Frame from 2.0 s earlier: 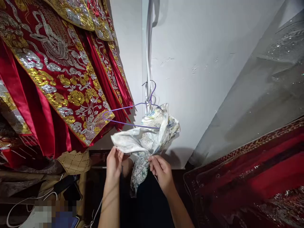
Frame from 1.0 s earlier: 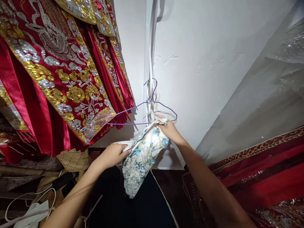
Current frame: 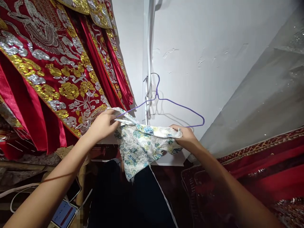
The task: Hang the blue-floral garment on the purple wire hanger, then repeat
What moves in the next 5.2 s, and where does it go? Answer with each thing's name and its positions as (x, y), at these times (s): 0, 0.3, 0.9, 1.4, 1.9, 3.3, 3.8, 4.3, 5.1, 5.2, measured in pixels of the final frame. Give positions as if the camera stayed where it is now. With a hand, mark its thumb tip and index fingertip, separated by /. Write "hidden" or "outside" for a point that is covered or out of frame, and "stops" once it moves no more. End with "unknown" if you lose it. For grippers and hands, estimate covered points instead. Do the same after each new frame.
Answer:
blue-floral white garment: (145, 144) (142, 148) (154, 143) (150, 142) (168, 156) (139, 139) (136, 141) (135, 140) (136, 132) (134, 134)
purple wire hanger: (158, 112) (155, 115) (149, 110) (148, 109) (153, 116) (148, 102) (151, 112) (146, 101) (143, 109) (143, 109)
left hand: (120, 121)/(118, 125) (126, 113)/(130, 113) (120, 107)/(120, 104) (128, 114)/(128, 109) (139, 123)/(132, 97) (146, 77)/(158, 78) unknown
right hand: (172, 137)/(167, 133) (165, 142)/(159, 129) (182, 122)/(175, 126) (166, 119)/(158, 121) (191, 136)/(174, 136) (160, 175)/(156, 180) (157, 167)/(152, 174) (151, 154)/(150, 162) (143, 154)/(141, 164) (144, 130)/(142, 137)

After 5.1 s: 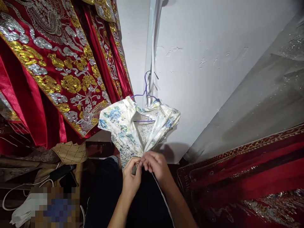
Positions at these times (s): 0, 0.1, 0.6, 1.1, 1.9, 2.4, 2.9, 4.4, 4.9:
blue-floral white garment: (137, 130) (134, 131) (138, 138) (132, 128) (154, 135) (147, 178) (138, 151) (150, 138) (157, 136)
left hand: (141, 163)/(143, 164) (140, 161)/(141, 162) (141, 118)/(143, 108) (97, 107)/(99, 108) (145, 155)/(147, 159) (146, 157)/(150, 155) (130, 154)/(129, 156) (123, 109)/(126, 107) (123, 104)/(126, 102)
right hand: (143, 151)/(142, 161) (146, 127)/(143, 134) (148, 112)/(144, 119) (144, 133)/(145, 140) (160, 148)/(149, 152) (144, 173)/(142, 166) (147, 124)/(146, 117) (185, 115)/(187, 113) unknown

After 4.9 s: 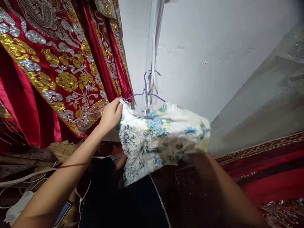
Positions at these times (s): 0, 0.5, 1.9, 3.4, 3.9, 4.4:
blue-floral white garment: (156, 138) (149, 132) (135, 129) (136, 139) (137, 130) (139, 135)
purple wire hanger: (146, 105) (146, 105) (163, 103) (147, 106) stops
left hand: (122, 104)/(124, 102) (118, 104)/(119, 102) (106, 128)/(120, 129) (126, 161)/(120, 153) (142, 163)/(143, 167) (142, 153)/(142, 157)

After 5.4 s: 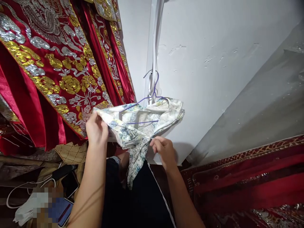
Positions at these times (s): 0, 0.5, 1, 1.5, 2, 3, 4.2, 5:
blue-floral white garment: (140, 130) (144, 148) (146, 165) (144, 164) (134, 153) (146, 148) (158, 143) (127, 177)
purple wire hanger: (146, 110) (146, 110) (146, 110) (146, 110) (146, 110) (166, 113) (155, 106) (129, 143)
left hand: (98, 110)/(100, 111) (116, 145)/(121, 142) (148, 163)/(149, 147) (141, 159)/(141, 158) (116, 155)/(113, 159) (118, 110)/(120, 111) (125, 108)/(125, 112) (138, 128)/(128, 145)
right hand: (154, 142)/(151, 148) (152, 161)/(151, 172) (151, 158)/(144, 155) (151, 155)/(151, 158) (155, 124)/(152, 113) (169, 137)/(164, 133) (185, 99)/(171, 107) (152, 144)/(153, 114)

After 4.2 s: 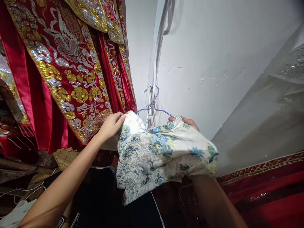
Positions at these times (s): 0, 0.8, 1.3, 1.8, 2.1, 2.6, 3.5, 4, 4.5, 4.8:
blue-floral white garment: (156, 153) (123, 184) (118, 157) (132, 140) (135, 141) (137, 148) (134, 148) (134, 148) (132, 147) (128, 146)
purple wire hanger: (153, 117) (129, 150) (137, 125) (148, 105) (150, 106) (147, 120) (147, 114) (146, 119) stops
left hand: (126, 117)/(126, 121) (137, 136)/(126, 153) (103, 104)/(125, 112) (114, 143)/(118, 139) (121, 150)/(124, 142) (133, 162)/(132, 154) (130, 172)/(129, 165) (131, 176)/(129, 166) (129, 173)/(125, 165) (125, 176)/(112, 169)
right hand: (181, 112)/(169, 118) (149, 153)/(151, 125) (150, 133)/(145, 116) (156, 116)/(156, 105) (157, 117)/(160, 104) (163, 138)/(157, 120) (156, 130)/(160, 136) (146, 162)/(146, 165) (149, 169)/(147, 180) (145, 172)/(146, 186)

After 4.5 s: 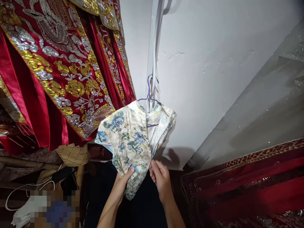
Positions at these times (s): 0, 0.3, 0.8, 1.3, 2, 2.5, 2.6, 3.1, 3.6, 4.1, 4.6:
blue-floral white garment: (134, 141) (130, 140) (133, 138) (133, 137) (139, 136) (137, 136) (138, 135) (143, 143) (141, 131) (150, 147) (149, 168)
left hand: (133, 165)/(128, 158) (128, 168)/(116, 162) (141, 172)/(138, 164) (143, 172)/(147, 173) (146, 172)/(145, 177) (149, 173)/(152, 175) (147, 163)/(150, 162) (147, 121)/(149, 120) (101, 128)/(101, 129) (127, 147)/(127, 146) (153, 160)/(158, 160)
right hand: (152, 161)/(151, 172) (148, 164)/(149, 177) (140, 172)/(143, 186) (155, 128)/(154, 137) (146, 118)/(147, 126) (152, 122)/(151, 127) (154, 122)/(152, 129) (152, 122)/(151, 130) (149, 141)/(147, 148) (170, 154)/(171, 164) (153, 155)/(141, 152)

